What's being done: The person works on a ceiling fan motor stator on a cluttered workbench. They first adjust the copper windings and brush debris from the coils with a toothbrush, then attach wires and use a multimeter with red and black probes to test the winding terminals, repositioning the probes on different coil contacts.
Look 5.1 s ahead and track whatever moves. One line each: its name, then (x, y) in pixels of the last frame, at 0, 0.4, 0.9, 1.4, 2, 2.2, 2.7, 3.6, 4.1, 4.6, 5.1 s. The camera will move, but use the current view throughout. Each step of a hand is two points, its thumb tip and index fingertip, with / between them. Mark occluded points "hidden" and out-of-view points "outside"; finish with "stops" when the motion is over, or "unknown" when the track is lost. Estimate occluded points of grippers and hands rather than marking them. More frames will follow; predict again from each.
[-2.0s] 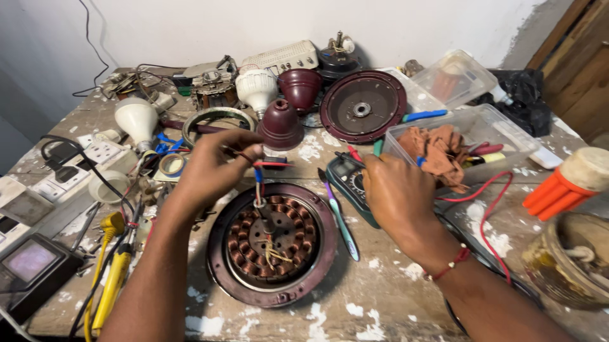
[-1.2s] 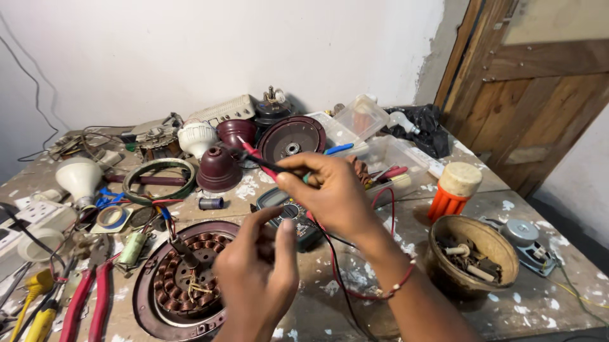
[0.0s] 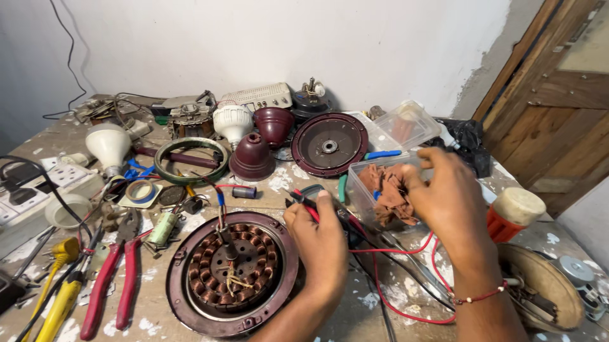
green and black digital multimeter: (328, 211) (328, 211) (328, 211) (328, 211) (328, 211) (328, 211) (328, 211) (328, 211) (328, 211) (324, 213) (335, 195)
red and black test probes with leads: (312, 209) (295, 213) (299, 216) (303, 221) (303, 223) (302, 221) (303, 210) (355, 259) (342, 281) stops
brown cloth rag: (390, 193) (379, 181) (347, 152) (360, 160) (355, 165) (386, 190) (442, 251) (430, 203) stops
left hand: (321, 193)/(322, 209) (310, 210)/(321, 211) (317, 219)/(309, 204) (320, 228)/(307, 209) (317, 227)/(304, 212) (316, 223)/(308, 210) (316, 210)/(313, 203) (330, 192)/(310, 184) (297, 203)/(286, 187) (286, 203)/(274, 195) (303, 195)/(287, 184)
right hand: (405, 167)/(421, 152) (385, 162)/(401, 159) (308, 193)/(307, 187) (319, 198)/(323, 190) (326, 218)/(323, 213) (365, 174)/(365, 173) (378, 207)/(380, 183) (375, 282)/(381, 264) (360, 291)/(369, 265) (316, 242)/(337, 201) (324, 227)/(360, 187)

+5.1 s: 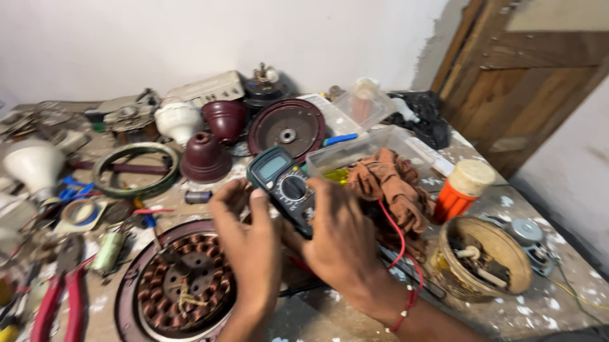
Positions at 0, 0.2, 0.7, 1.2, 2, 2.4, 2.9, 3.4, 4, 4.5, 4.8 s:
green and black digital multimeter: (289, 190) (290, 186) (281, 188) (283, 192) (302, 196) (307, 200) (290, 198) (289, 196) (287, 189) (288, 185) (293, 181)
left hand: (257, 193)/(240, 184) (265, 188)/(228, 173) (265, 184)/(223, 156) (270, 184)/(236, 153) (293, 194)/(254, 154) (300, 198)/(263, 156) (272, 203)/(235, 165) (274, 198)/(249, 168) (277, 198)/(250, 171) (282, 196)/(248, 168) (287, 197)/(251, 171)
right hand: (282, 224)/(313, 179) (283, 224)/(318, 175) (293, 240)/(316, 169) (326, 231)/(332, 200) (349, 229)/(348, 208) (312, 221)/(323, 201) (296, 219)/(317, 201) (296, 210)/(310, 196) (293, 206)/(307, 196) (297, 195)/(311, 188) (304, 192)/(317, 185)

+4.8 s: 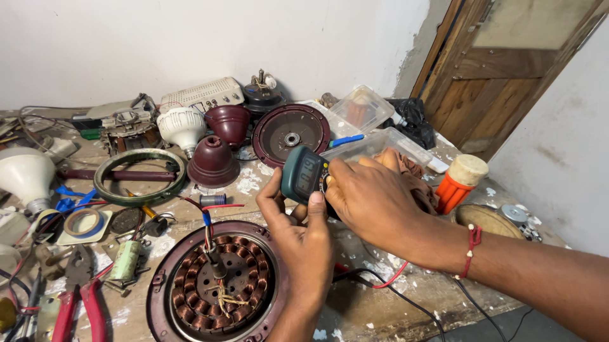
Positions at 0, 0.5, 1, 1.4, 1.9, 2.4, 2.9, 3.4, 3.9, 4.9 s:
green and black digital multimeter: (319, 179) (313, 182) (322, 200) (327, 206) (332, 207) (319, 205) (322, 202) (322, 206) (318, 204) (324, 206)
left hand: (315, 193)/(278, 171) (303, 193)/(261, 170) (296, 184)/(277, 159) (293, 184)/(288, 161) (303, 189)/(295, 166) (291, 189)/(273, 165) (289, 187)/(278, 161) (286, 189)/(276, 164) (280, 188)/(273, 165) (289, 192)/(276, 163)
right hand: (330, 188)/(341, 181) (325, 179)/(346, 178) (345, 206)/(329, 189) (347, 200)/(334, 192) (353, 206)/(346, 197) (328, 214)/(335, 200) (352, 179)/(362, 164) (349, 196)/(368, 183) (346, 199)/(332, 157) (369, 208)/(348, 180)

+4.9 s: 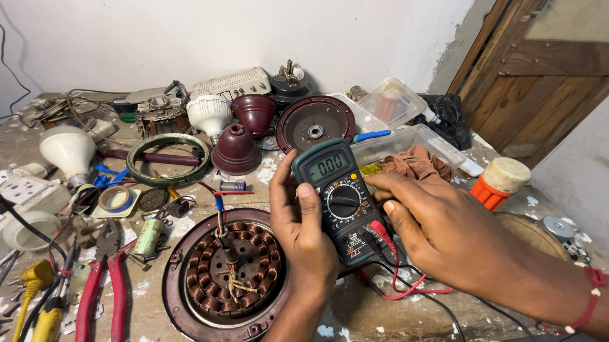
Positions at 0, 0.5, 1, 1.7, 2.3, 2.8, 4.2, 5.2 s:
green and black digital multimeter: (341, 201) (344, 204) (341, 204) (330, 199) (333, 199) (334, 201) (339, 204) (325, 200)
left hand: (305, 184)/(295, 154) (310, 187)/(296, 155) (317, 189)/(302, 158) (292, 187)/(275, 158) (297, 187)/(283, 157) (305, 192)/(287, 161) (306, 193)/(287, 161) (286, 185)/(278, 162)
right hand: (388, 207)/(368, 177) (371, 212)/(370, 191) (353, 221)/(357, 204) (362, 188)/(373, 178) (377, 201)/(387, 188) (353, 210)/(360, 203) (356, 184)/(388, 198) (347, 193)/(355, 188)

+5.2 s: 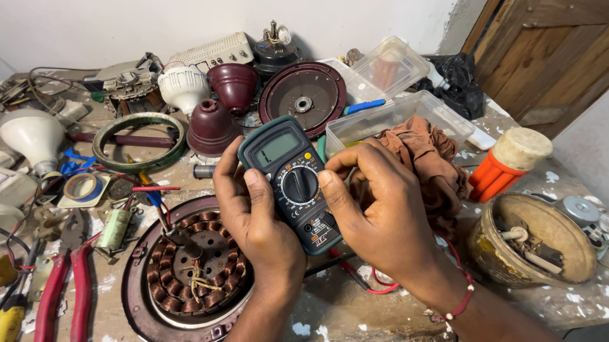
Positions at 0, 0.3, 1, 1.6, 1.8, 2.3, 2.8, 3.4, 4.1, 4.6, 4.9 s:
green and black digital multimeter: (296, 185) (306, 182) (313, 179) (371, 127) (388, 78) hidden hidden (336, 164) (289, 179) (293, 173) (293, 173)
red and black test probes with leads: (339, 262) (339, 262) (339, 262) (339, 262) (339, 262) (315, 250) (366, 219) (312, 239) (306, 237) (306, 237) (324, 251)
left hand: (247, 169)/(242, 140) (253, 170)/(231, 139) (272, 158)/(251, 133) (394, 217)/(362, 157) (423, 243)/(409, 206) (451, 208)/(436, 185) (433, 130)/(419, 105) (428, 281)/(414, 255) (373, 306)/(360, 252) (363, 240)/(350, 209) (436, 237)/(406, 211)
right hand: (321, 176)/(331, 170) (319, 184)/(330, 171) (315, 233)/(346, 148) (380, 158)/(412, 104) (402, 121)/(427, 80) outside outside (331, 160)/(367, 123) (296, 194)/(332, 149) (398, 260)/(399, 227) (415, 162)/(404, 167)

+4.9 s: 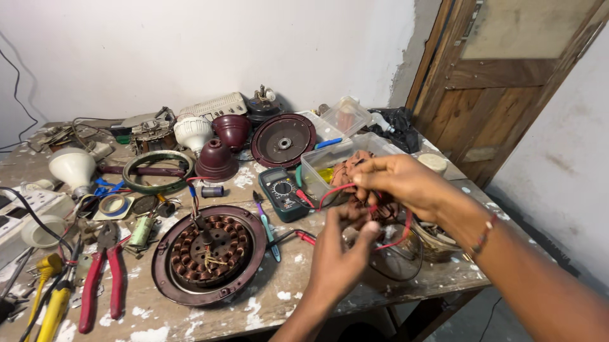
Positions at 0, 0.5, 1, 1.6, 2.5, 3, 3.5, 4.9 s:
red and black test probes with leads: (300, 237) (359, 266) (328, 244) (314, 247) (305, 238) (278, 214) (255, 232) (247, 237)
left hand: (375, 225)/(356, 211) (358, 170)/(365, 190) (335, 139)/(353, 153) (353, 187)/(362, 202) (299, 160)/(318, 194) (285, 218)/(300, 226) (254, 245)/(260, 248) (228, 264)/(220, 250)
right hand: (360, 178)/(354, 183) (373, 147)/(359, 145) (361, 182)/(352, 195) (362, 112)/(337, 123) (330, 154)/(315, 177) (311, 160)/(295, 178) (275, 201)/(268, 215) (245, 241)/(255, 240)

